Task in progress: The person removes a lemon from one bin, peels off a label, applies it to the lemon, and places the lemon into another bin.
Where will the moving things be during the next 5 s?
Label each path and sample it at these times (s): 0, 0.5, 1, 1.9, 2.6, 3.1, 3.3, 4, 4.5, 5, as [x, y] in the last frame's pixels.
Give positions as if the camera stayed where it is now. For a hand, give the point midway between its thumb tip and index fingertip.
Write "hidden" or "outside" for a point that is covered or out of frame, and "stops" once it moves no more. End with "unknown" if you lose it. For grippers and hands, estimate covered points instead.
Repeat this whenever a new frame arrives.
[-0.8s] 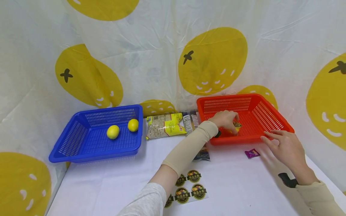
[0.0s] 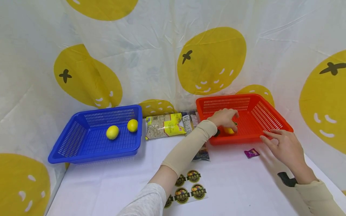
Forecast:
left hand: [243, 125] [246, 121] [235, 122] [169, 139] [134, 151] [109, 146] [107, 142] [111, 129] [113, 125] [117, 128]
right hand: [268, 137] [267, 137] [267, 136] [229, 136] [192, 141] [155, 140] [146, 140] [142, 138] stops

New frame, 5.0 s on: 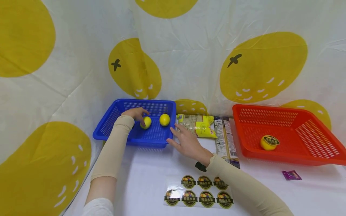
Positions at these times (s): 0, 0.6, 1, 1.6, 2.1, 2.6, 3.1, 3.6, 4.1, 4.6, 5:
yellow lemon: [146, 122] [146, 123] [147, 123] [150, 121] [152, 119] [155, 121] [166, 128] [182, 136] [195, 145] [197, 148] [199, 148]
left hand: [150, 120] [151, 122] [152, 122] [155, 121] [157, 119] [161, 121] [172, 128] [188, 138] [201, 146] [205, 149] [204, 148]
right hand: [172, 134] [172, 135] [172, 135] [172, 134] [173, 135] [173, 135] [181, 138] [194, 138] [201, 140] [201, 144] [204, 145]

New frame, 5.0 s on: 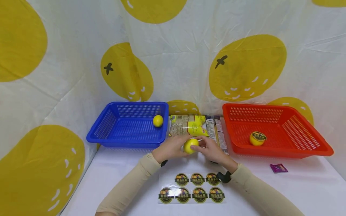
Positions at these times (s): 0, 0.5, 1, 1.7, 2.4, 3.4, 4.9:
left hand: [196, 146] [196, 149] [195, 151] [194, 151] [191, 151] [185, 172] [186, 182]
right hand: [196, 143] [198, 146] [197, 149] [197, 150] [198, 150] [199, 170] [197, 181]

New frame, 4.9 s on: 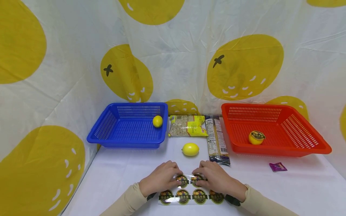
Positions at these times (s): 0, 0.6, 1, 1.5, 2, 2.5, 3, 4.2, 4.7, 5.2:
round black and gold sticker: [182, 181] [182, 181] [182, 181] [182, 182] [183, 183] [183, 184] [183, 176] [184, 160] stops
left hand: [186, 181] [186, 182] [186, 182] [185, 182] [185, 181] [185, 182] [184, 176] [187, 159] stops
right hand: [197, 181] [197, 181] [197, 181] [197, 181] [197, 182] [197, 182] [197, 181] [196, 150] stops

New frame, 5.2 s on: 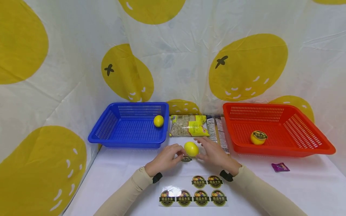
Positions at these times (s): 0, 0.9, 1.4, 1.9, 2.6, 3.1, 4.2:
round black and gold sticker: [186, 158] [187, 157] [190, 152] [191, 150] stops
left hand: [188, 156] [189, 154] [191, 149] [192, 145] [194, 146] [194, 145] [196, 152]
right hand: [199, 149] [197, 153] stops

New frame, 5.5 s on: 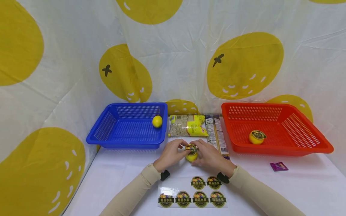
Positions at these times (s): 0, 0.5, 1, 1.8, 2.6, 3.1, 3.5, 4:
yellow lemon: [191, 154] [191, 154] [191, 154] [191, 153] [191, 153] [193, 149] [200, 139] [214, 127]
round black and gold sticker: [191, 149] [191, 149] [191, 149] [191, 150] [191, 151] [193, 147] [200, 137] [214, 125]
left hand: [193, 149] [193, 149] [193, 150] [196, 153] [197, 154] [198, 150] [205, 140] [219, 128]
right hand: [194, 155] [194, 148] [195, 148] [195, 150] [202, 150] [223, 148] [253, 140] [282, 143]

